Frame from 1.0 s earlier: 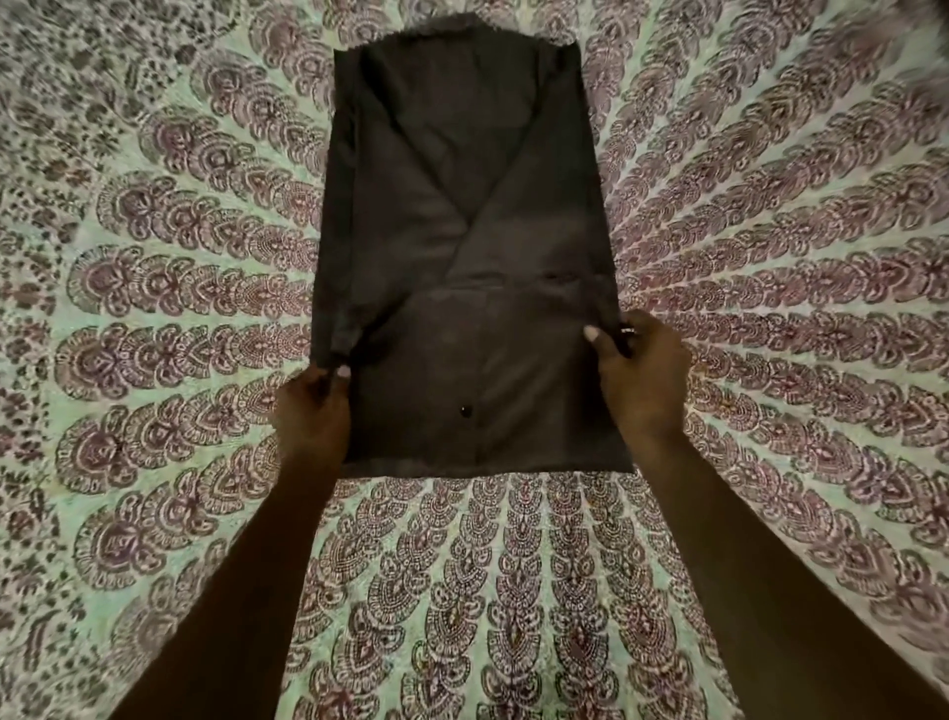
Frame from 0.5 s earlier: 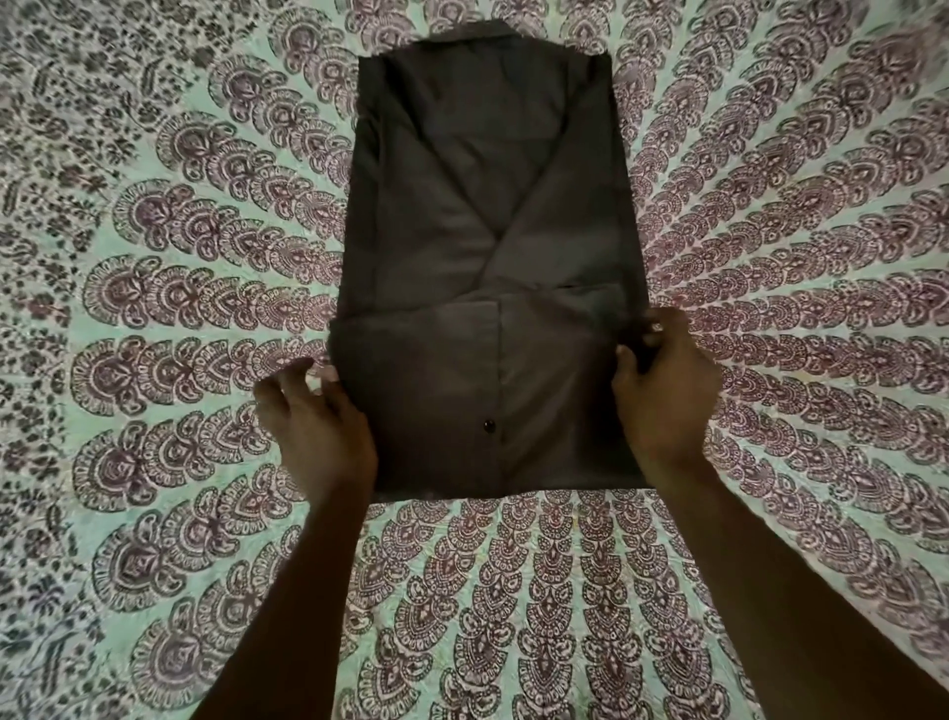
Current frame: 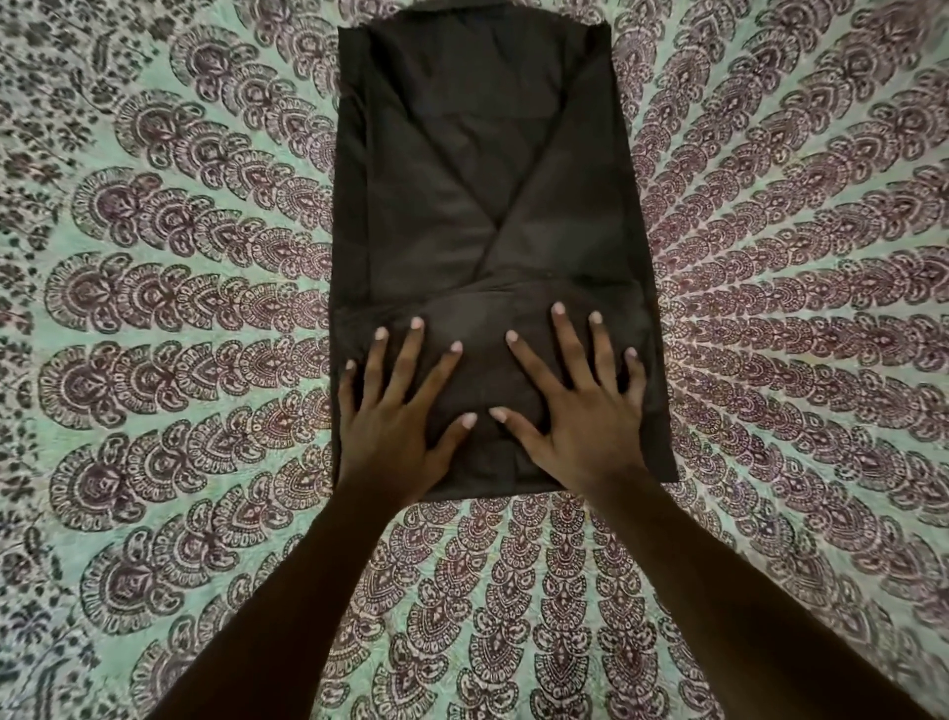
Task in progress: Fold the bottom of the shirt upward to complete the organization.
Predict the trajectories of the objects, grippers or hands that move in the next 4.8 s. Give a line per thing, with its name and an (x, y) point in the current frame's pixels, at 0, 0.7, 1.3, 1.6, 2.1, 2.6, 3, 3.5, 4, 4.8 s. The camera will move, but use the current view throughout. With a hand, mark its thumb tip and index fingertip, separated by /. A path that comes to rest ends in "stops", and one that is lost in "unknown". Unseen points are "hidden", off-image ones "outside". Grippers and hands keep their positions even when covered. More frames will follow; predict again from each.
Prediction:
dark brown button-up shirt: (492, 260) (492, 250) (475, 119) (483, 108) (480, 120) (483, 115) (509, 67) (393, 62) (91, 381) outside
left hand: (469, 415)/(448, 347) (371, 506)/(382, 470) (286, 34)/(297, 50) outside (444, 153)/(417, 79) (390, 193)/(312, 185) (455, 152)/(464, 121) (332, 236)/(353, 229) (27, 477)/(60, 431) outside
right hand: (501, 408)/(520, 337) (643, 494)/(626, 432) (665, 43)/(650, 10) outside (481, 142)/(493, 73) (471, 115)/(459, 82) outside/(410, 61) (364, 83)/(361, 31) outside outside

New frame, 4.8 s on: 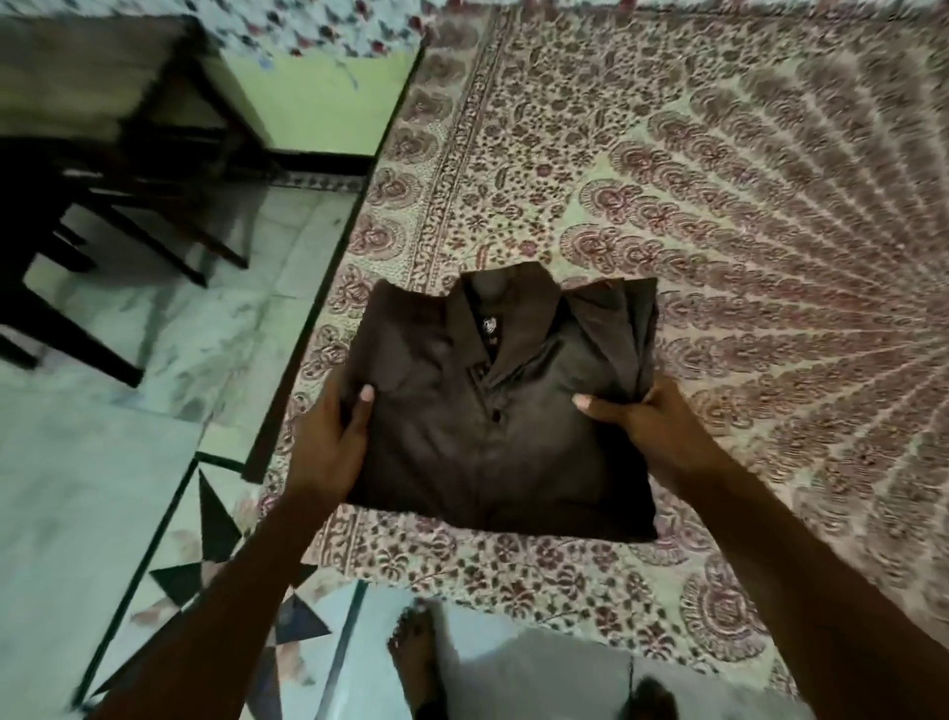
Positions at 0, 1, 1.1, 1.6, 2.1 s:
dark brown button-up shirt: (501, 408) (439, 439) (438, 435) (440, 435) (438, 427)
left hand: (370, 389)/(355, 369) (316, 490)/(296, 461) (321, 462)/(306, 431) (357, 347)/(354, 350) (404, 447)/(399, 386)
right hand: (573, 401)/(576, 367) (526, 511)/(569, 488) (539, 472)/(570, 467) (553, 374)/(559, 377) (427, 511)/(473, 449)

